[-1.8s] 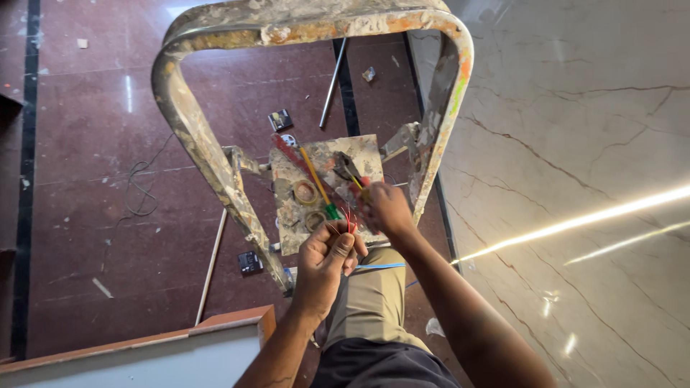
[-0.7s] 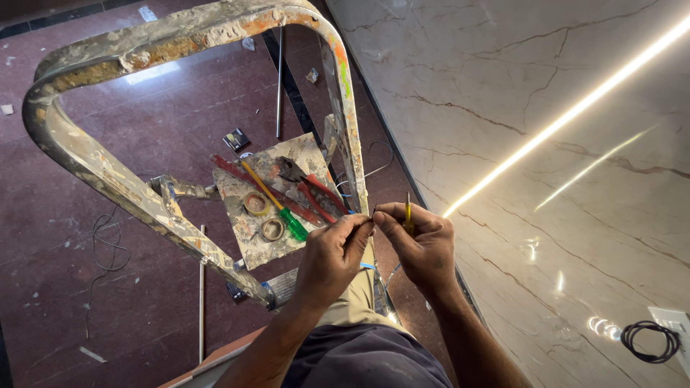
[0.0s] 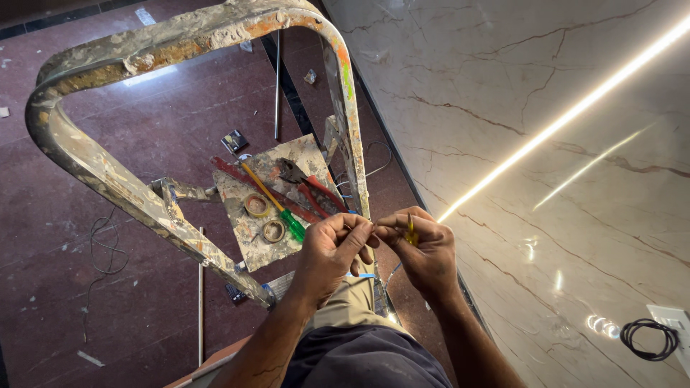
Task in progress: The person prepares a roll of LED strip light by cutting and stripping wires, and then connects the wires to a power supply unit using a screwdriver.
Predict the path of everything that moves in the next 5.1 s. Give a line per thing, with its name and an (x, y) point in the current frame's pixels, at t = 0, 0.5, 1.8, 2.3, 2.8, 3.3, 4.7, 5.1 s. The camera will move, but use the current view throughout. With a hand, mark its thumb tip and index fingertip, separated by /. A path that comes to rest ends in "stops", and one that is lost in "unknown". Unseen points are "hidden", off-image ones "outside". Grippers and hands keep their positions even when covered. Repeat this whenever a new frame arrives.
small yellow tester screwdriver: (411, 233) (422, 251) (417, 275) (425, 259) (419, 255) (412, 289) (428, 285) (448, 276)
unlit LED strip with red and black leads: (372, 226) (378, 248) (382, 246) (381, 249) (385, 251) (386, 248) (398, 253) (398, 249)
left hand: (367, 227)/(373, 233) (377, 246)/(380, 250) (379, 246)/(383, 250) (378, 243)/(378, 243) (385, 249)/(385, 251) (383, 246)/(386, 248) (397, 253)/(397, 253) (399, 244)/(400, 246)
right hand: (381, 233)/(378, 228) (385, 248)/(384, 241) (386, 254)/(392, 247) (389, 260)/(390, 250) (381, 258)/(385, 252) (391, 256)/(396, 244) (402, 254)/(411, 259) (417, 256)/(418, 253)

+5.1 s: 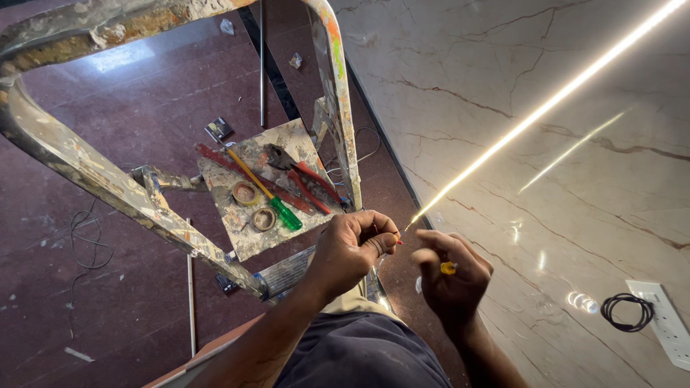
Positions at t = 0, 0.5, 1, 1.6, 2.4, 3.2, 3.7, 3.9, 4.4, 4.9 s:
small yellow tester screwdriver: (447, 267) (442, 263) (456, 252) (458, 267) (451, 265) (433, 241) (437, 292) (433, 284) (458, 274) (442, 263)
unlit LED strip with red and black leads: (396, 241) (399, 239) (397, 248) (403, 256) (404, 262) (397, 246) (399, 251) (399, 259) (395, 255) (406, 252)
left hand: (396, 236)/(398, 238) (391, 225)/(405, 228) (399, 237)/(410, 236) (400, 251)/(405, 256) (402, 260)/(407, 263) (396, 255)/(397, 242) (392, 259)/(395, 248) (392, 265)/(395, 254) (391, 260)/(394, 251) (407, 260)/(406, 248)
right hand: (415, 248)/(416, 245) (414, 237)/(419, 243) (416, 249)/(413, 233) (414, 258)/(411, 244) (412, 255)/(414, 247) (402, 246)/(410, 260) (405, 263)/(407, 247) (402, 261)/(411, 259) (415, 259)/(418, 239) (418, 246)/(420, 268)

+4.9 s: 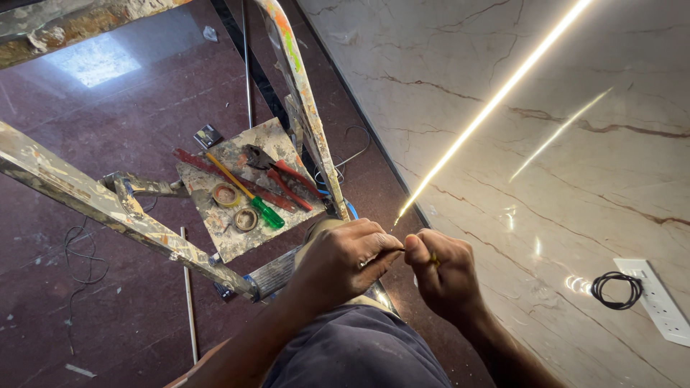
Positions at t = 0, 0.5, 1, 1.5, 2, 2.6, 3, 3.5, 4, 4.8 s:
small yellow tester screwdriver: (434, 258) (456, 276) (444, 246) (464, 261) (464, 264) (467, 253) (457, 287) (456, 252) (434, 227) (426, 264)
unlit LED strip with red and black leads: (397, 250) (403, 250) (401, 246) (405, 249) (406, 252) (403, 252) (407, 255) (399, 239) (398, 230) (401, 233)
left hand: (397, 257)/(395, 246) (397, 257)/(401, 252) (403, 254)/(404, 243) (399, 256)/(405, 248) (399, 258)/(405, 249) (400, 261)/(401, 248) (400, 261)/(407, 252) (397, 242)/(399, 236) stops
right hand: (409, 243)/(413, 265) (409, 264)/(412, 247) (419, 239)/(417, 264) (417, 261)/(414, 247) (414, 265)/(415, 252) (426, 256)/(422, 253) (415, 255)/(422, 246) (414, 246)/(416, 233) (405, 234)/(406, 239) (409, 236)/(414, 232)

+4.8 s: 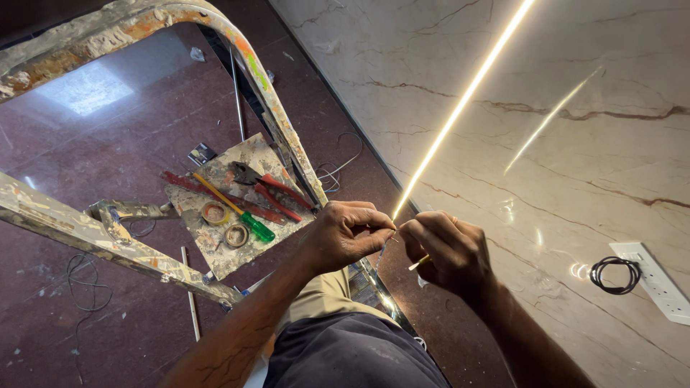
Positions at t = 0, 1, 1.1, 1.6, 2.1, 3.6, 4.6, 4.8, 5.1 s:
small yellow tester screwdriver: (422, 261) (433, 242) (428, 237) (450, 199) (442, 152) hidden hidden hidden hidden
unlit LED strip with red and black leads: (395, 232) (396, 215) (395, 209) (409, 185) (324, 198) outside outside hidden hidden
glowing warm-white LED strip: (459, 108) (459, 108) (459, 108) (459, 108) (459, 108) (459, 108) (441, 12) (421, 8) (434, 14)
left hand: (390, 237)/(393, 230) (388, 213)/(390, 211) (387, 213)/(389, 210) (404, 190)/(399, 190) (383, 123)/(385, 119) unknown
right hand: (402, 234)/(408, 229) (402, 219)/(405, 212) (400, 214)/(407, 212) (422, 180)/(423, 193) (395, 132)/(394, 124) unknown

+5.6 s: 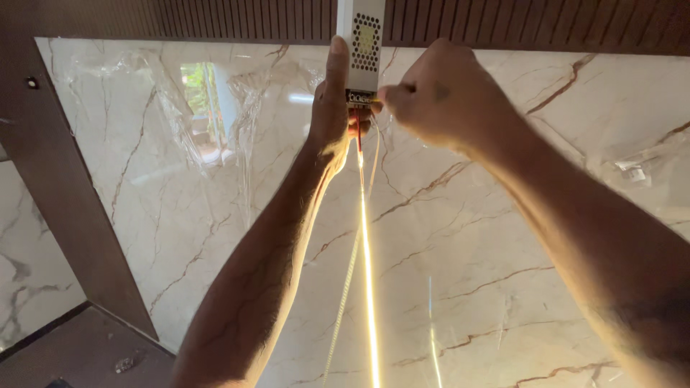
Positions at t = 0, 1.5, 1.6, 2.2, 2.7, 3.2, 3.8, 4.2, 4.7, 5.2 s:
small yellow tester screwdriver: (379, 100) (411, 96) (409, 95) (415, 95) (406, 95) (413, 88) (371, 101) (404, 92) (374, 101) (392, 102)
unlit LED strip with red and black leads: (350, 269) (350, 275) (349, 275) (351, 277) (351, 277) (353, 273) (368, 200) (353, 271) (349, 274) (369, 195)
perforated metal power supply unit: (362, 48) (366, 46) (366, 47) (364, 50) (365, 48) (362, 44) (367, 42) (366, 41) (367, 47) (376, 37)
right hand: (384, 99)/(419, 128) (390, 103)/(401, 104) (390, 110)/(392, 95) (388, 97)/(390, 100) (381, 96)/(393, 98) (386, 92)/(393, 96) (399, 117)/(406, 109) (384, 99)/(397, 103) (382, 107)/(406, 131) (394, 112)/(414, 120)

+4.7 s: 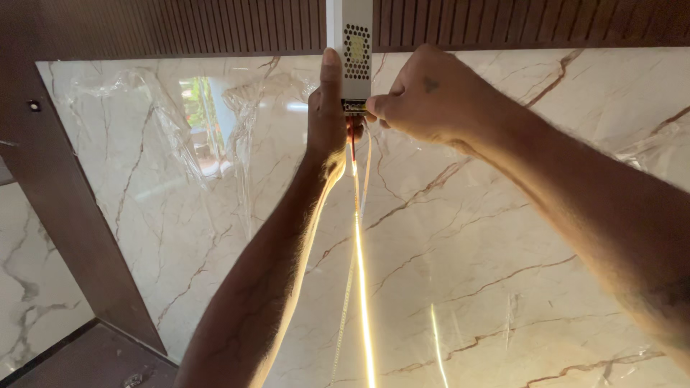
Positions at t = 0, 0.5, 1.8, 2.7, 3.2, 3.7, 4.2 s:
small yellow tester screwdriver: (367, 107) (384, 107) (416, 51) (418, 109) (391, 121) (380, 129) (397, 58)
unlit LED strip with red and black leads: (349, 280) (367, 200) (357, 276) (357, 255) (349, 262) (336, 270) (358, 251)
glowing warm-white LED strip: (361, 269) (359, 265) (364, 271) (352, 218) (348, 225) (341, 306) hidden
left hand: (323, 58)/(361, 104) (328, 58)/(370, 99) (330, 55)/(377, 86) (353, 151)/(367, 146) (355, 154)/(361, 156) (349, 153)/(353, 153) (337, 140)/(339, 137)
right hand: (374, 112)/(400, 136) (387, 117)/(407, 124) (383, 70)/(399, 73) (390, 95)/(393, 116) (370, 134)/(366, 138) (363, 135)/(379, 145) (359, 70)/(371, 80)

